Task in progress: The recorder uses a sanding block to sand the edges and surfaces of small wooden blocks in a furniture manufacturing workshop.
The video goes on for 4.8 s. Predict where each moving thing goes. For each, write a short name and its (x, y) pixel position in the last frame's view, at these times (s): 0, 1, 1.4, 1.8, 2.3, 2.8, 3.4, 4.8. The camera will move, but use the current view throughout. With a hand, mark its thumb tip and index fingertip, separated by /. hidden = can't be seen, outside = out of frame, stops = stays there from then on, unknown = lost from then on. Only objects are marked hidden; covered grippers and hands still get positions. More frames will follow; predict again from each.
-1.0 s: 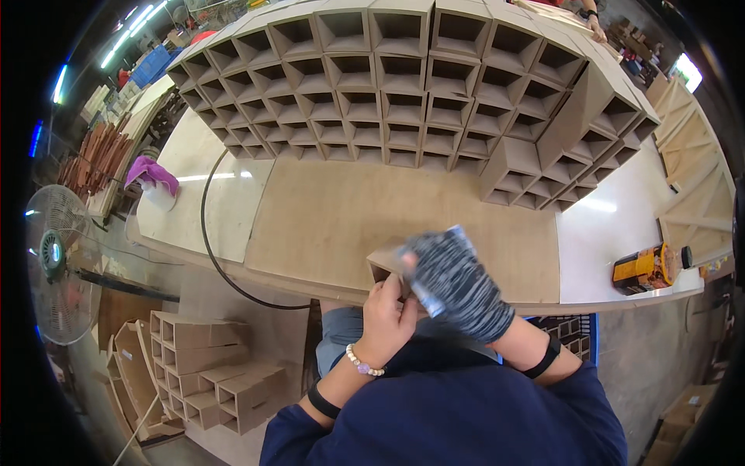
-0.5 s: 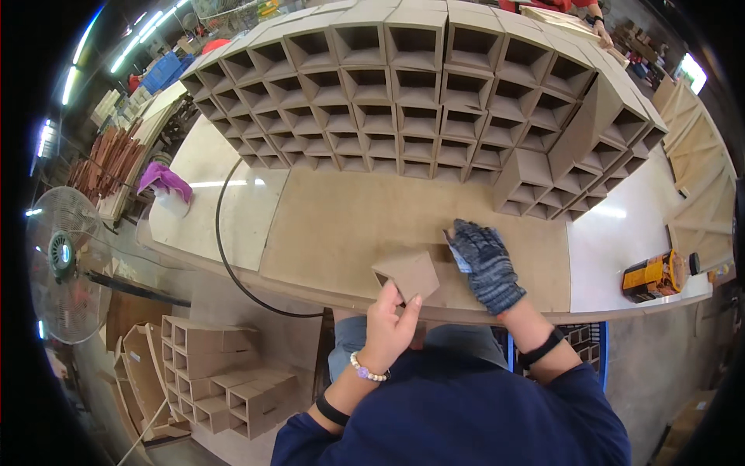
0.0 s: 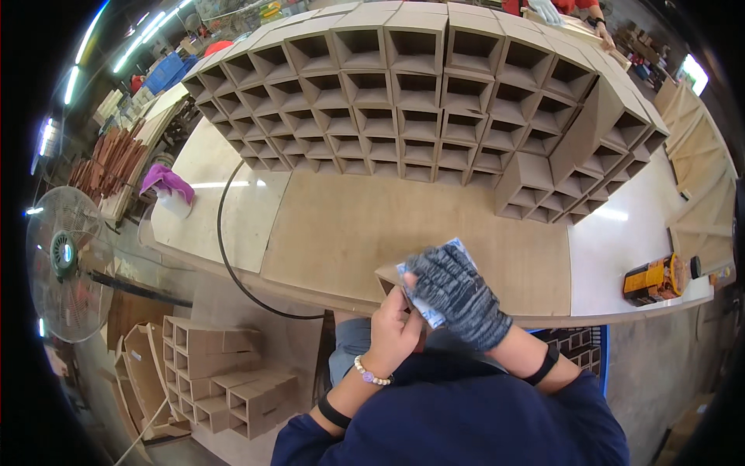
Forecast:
hollow square wooden block: (395, 283) (419, 307) (417, 294) (418, 289) (406, 285) (420, 288) (418, 291) (424, 313)
sandpaper sheet: (428, 289) (460, 283) (487, 248) (469, 263) (445, 282) (482, 268) (461, 274) (466, 258)
left hand: (421, 304)/(416, 292) (404, 305)/(416, 290) (406, 312)/(410, 291) (414, 315)/(416, 296) (425, 299)/(418, 304) (429, 306)/(417, 318) (432, 311)/(420, 321) (396, 299)/(412, 287)
right hand: (432, 281)/(417, 256) (457, 289)/(440, 269) (492, 254)/(479, 223) unknown

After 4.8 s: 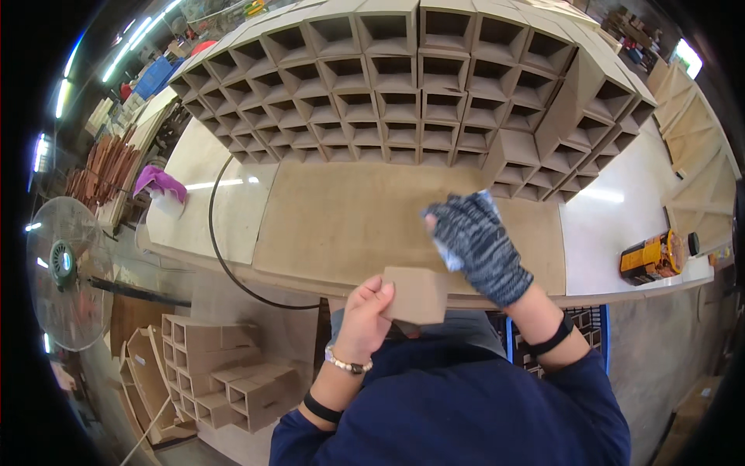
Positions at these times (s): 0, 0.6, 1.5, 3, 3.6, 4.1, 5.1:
hollow square wooden block: (414, 295) (409, 289) (395, 262) (215, 375) hidden hidden hidden
sandpaper sheet: (454, 236) (454, 244) (456, 233) (465, 213) (473, 215) (514, 228) (511, 222)
hollow square wooden block: (513, 157) (513, 157) (513, 157) (513, 157) (513, 157) (513, 157) (403, 228)
left hand: (385, 281)/(401, 269) (382, 287)/(394, 268) (390, 291)/(390, 267) (227, 383)/(220, 375) (194, 364)/(191, 363) (480, 204)/(484, 185) (384, 225)/(396, 216)
right hand: (440, 252)/(422, 229) (457, 248)/(437, 220) (460, 240)/(446, 207) (466, 239)/(463, 203) (478, 235)/(466, 208) (508, 237)/(504, 224) (493, 239)/(505, 202)

